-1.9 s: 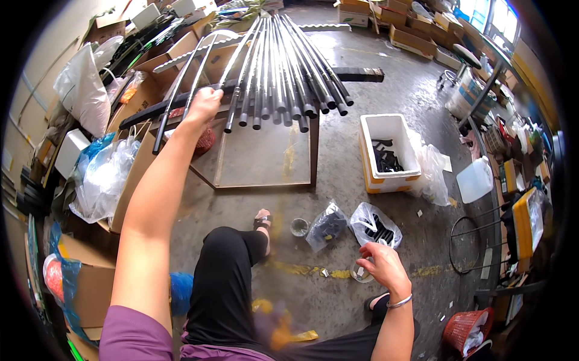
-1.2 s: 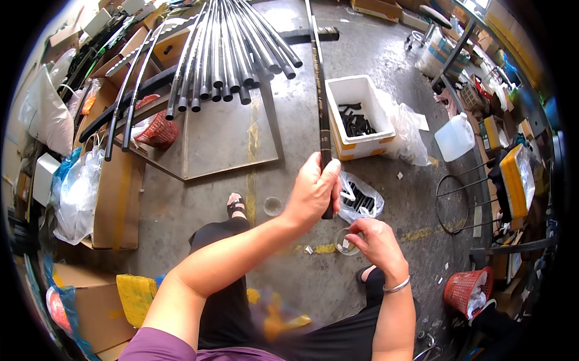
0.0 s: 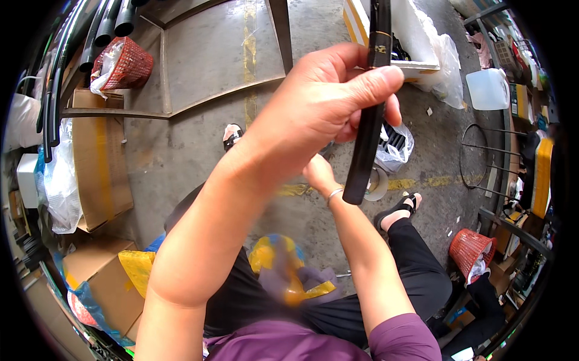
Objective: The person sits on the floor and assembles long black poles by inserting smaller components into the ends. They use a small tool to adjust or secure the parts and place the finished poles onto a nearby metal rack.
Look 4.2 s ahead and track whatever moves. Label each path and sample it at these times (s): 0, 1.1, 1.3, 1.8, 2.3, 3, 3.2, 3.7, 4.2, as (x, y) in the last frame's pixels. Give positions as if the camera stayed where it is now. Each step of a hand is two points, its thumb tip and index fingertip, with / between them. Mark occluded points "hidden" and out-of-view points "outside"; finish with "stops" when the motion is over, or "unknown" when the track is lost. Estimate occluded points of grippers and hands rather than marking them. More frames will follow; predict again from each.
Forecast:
long black pole with gold lettering: (375, 90) (371, 85) (369, 90) (367, 88) (365, 73) (364, 61) (361, 61) (362, 73) (380, 89)
thin applicator stick: hidden hidden hidden hidden hidden hidden hidden (366, 183) (375, 203)
left hand: (405, 71)/(394, 84) (401, 69)/(391, 82) (395, 70)/(386, 83) (398, 66)/(388, 78) (394, 63)/(384, 75) (391, 60)/(384, 73) (385, 54)/(382, 74) (380, 97)/(373, 93) (401, 123)/(389, 107)
right hand: (300, 164)/(301, 160) (322, 146)/(326, 140) (296, 145)/(297, 147) (302, 144)/(306, 140) (309, 149)/(312, 148) (317, 151)/(318, 150) (318, 151)/(318, 152) (376, 186)/(380, 189) (397, 211)/(401, 216)

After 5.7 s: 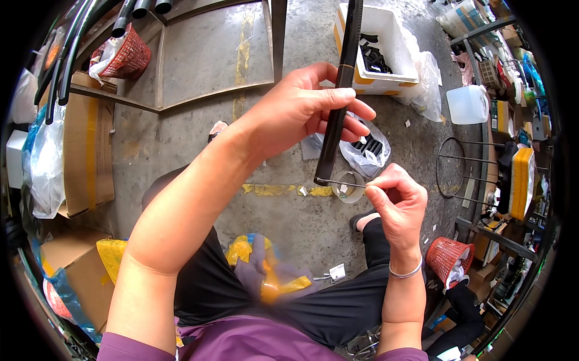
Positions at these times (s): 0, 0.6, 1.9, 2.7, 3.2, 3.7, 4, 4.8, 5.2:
long black pole with gold lettering: (344, 86) (337, 85) (337, 84) (333, 82) stops
thin applicator stick: (344, 183) (340, 181) (341, 177) (334, 173) (341, 173) (334, 168) (331, 167) stops
left hand: (357, 90)/(357, 91) (344, 75)/(354, 83) (342, 68)/(358, 76) (340, 66)/(358, 73) (333, 61)/(358, 67) (333, 63)/(356, 61) (337, 61)/(358, 65) (332, 61)/(353, 60) (329, 60)/(354, 61)
right hand: (365, 189)/(370, 189) (362, 189)/(370, 186) (354, 185)/(366, 178) (347, 186)/(357, 180) (351, 183)/(350, 180) (353, 178)/(359, 172) (343, 177)/(352, 174) (342, 171)/(345, 164) (342, 171)/(343, 165)

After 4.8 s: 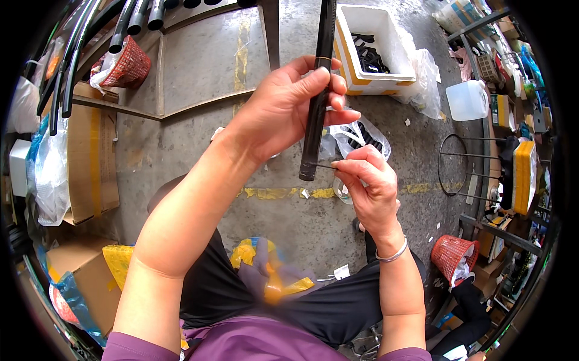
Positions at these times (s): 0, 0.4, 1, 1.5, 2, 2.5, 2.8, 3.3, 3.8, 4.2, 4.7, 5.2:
long black pole with gold lettering: (320, 86) (321, 86) (316, 85) (310, 84) (306, 73) (317, 59) (320, 20) (344, 10) (367, 5) (379, 7) (399, 40) (396, 43)
black handle grip with gold emblem: hidden hidden hidden hidden hidden hidden hidden (396, 137) (407, 184) (432, 216) (384, 279) (381, 288)
left hand: (320, 67)/(342, 64) (317, 65)/(343, 65) (315, 64)/(335, 67) (308, 64)/(335, 67) (307, 63)/(324, 64) (315, 71)/(330, 71) (319, 82)/(340, 82) (363, 102)/(377, 81) (389, 52)/(398, 70) (401, 50)/(403, 74) (407, 44)/(410, 76) (410, 49)/(408, 79)
right hand: (338, 174)/(339, 167) (338, 174)/(338, 167) (335, 174)/(337, 167) (327, 170)/(326, 166) (281, 153)/(280, 154) (370, 147)/(370, 147) (360, 150)/(363, 151) (395, 138)/(396, 139) (422, 177)/(404, 169) (446, 207)/(425, 194) (401, 275)/(368, 260) (405, 276)/(359, 269)

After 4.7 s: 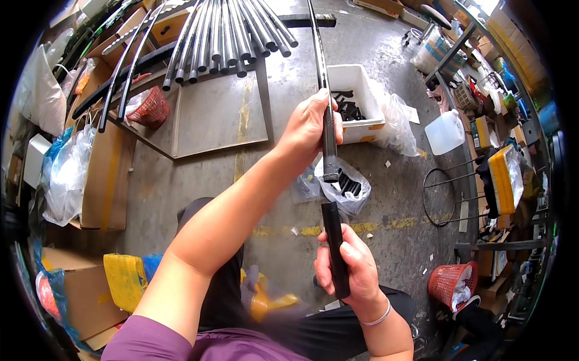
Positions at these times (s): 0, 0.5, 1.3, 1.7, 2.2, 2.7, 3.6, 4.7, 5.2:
black handle grip with gold emblem: (336, 250) (328, 247) (330, 249) (329, 244) (330, 238) (330, 236) (333, 234) (329, 232) (329, 231)
left hand: (326, 87)/(338, 107) (327, 89)/(338, 110) (324, 84)/(338, 107) (326, 85)/(337, 107) (326, 86)/(338, 109) (327, 87)/(339, 110) (314, 83)/(339, 107) (318, 80)/(338, 101) (317, 78)/(337, 101)
right hand: (347, 242)/(322, 236) (345, 234)/(308, 232) (351, 232)/(313, 242) (352, 230)/(309, 237) (351, 227)/(312, 229) (350, 227)/(313, 228) (356, 219)/(315, 225) (355, 219)/(311, 223) (355, 207)/(311, 221)

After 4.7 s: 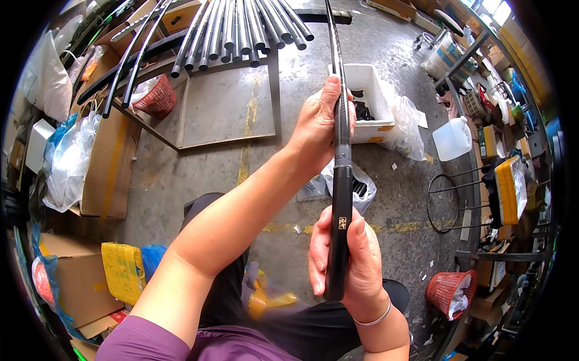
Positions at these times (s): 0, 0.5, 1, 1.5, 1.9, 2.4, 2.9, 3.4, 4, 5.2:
long black pole with gold lettering: (339, 77) (338, 75) (337, 76) (335, 80) (338, 81) (336, 84) (338, 83) (335, 81) (337, 81) (334, 66)
black handle grip with gold emblem: (340, 232) (340, 230) (338, 228) (336, 223) (335, 222) (333, 219) (339, 219) (335, 218) (340, 217) (332, 224)
right hand: (368, 219)/(321, 222) (369, 206)/(321, 219) (366, 211)/(319, 215) (486, 246)/(434, 251) unknown

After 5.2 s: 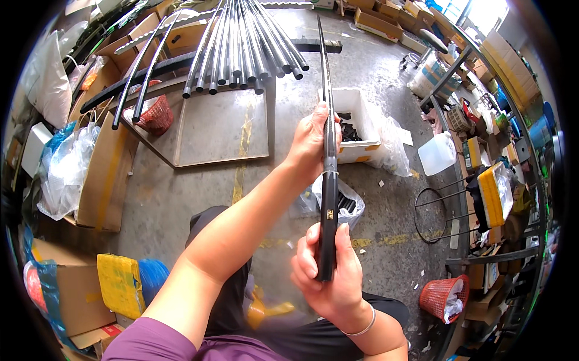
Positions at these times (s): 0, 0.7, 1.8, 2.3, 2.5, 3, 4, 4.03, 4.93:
long black pole with gold lettering: (327, 95) (328, 94) (325, 96) (322, 95) (322, 102) (320, 114) stops
black handle grip with gold emblem: (328, 226) (329, 225) (319, 230) (310, 234) (313, 236) (310, 235) (310, 232) (311, 232) (317, 222)
left hand: (325, 103)/(338, 120) (324, 103)/(338, 119) (320, 113)/(334, 131) (314, 127)/(327, 143) (316, 133)/(327, 150) (314, 133)/(326, 150) (314, 130)/(326, 146) (314, 130)/(327, 146) (319, 135)/(331, 150)
right hand: (349, 222)/(311, 239) (349, 220)/(314, 239) (343, 221)/(303, 237) (325, 230)/(296, 238) (330, 235)/(302, 240) (322, 234)/(299, 236) (322, 231)/(300, 236) (322, 231)/(300, 236) (328, 223)/(307, 227)

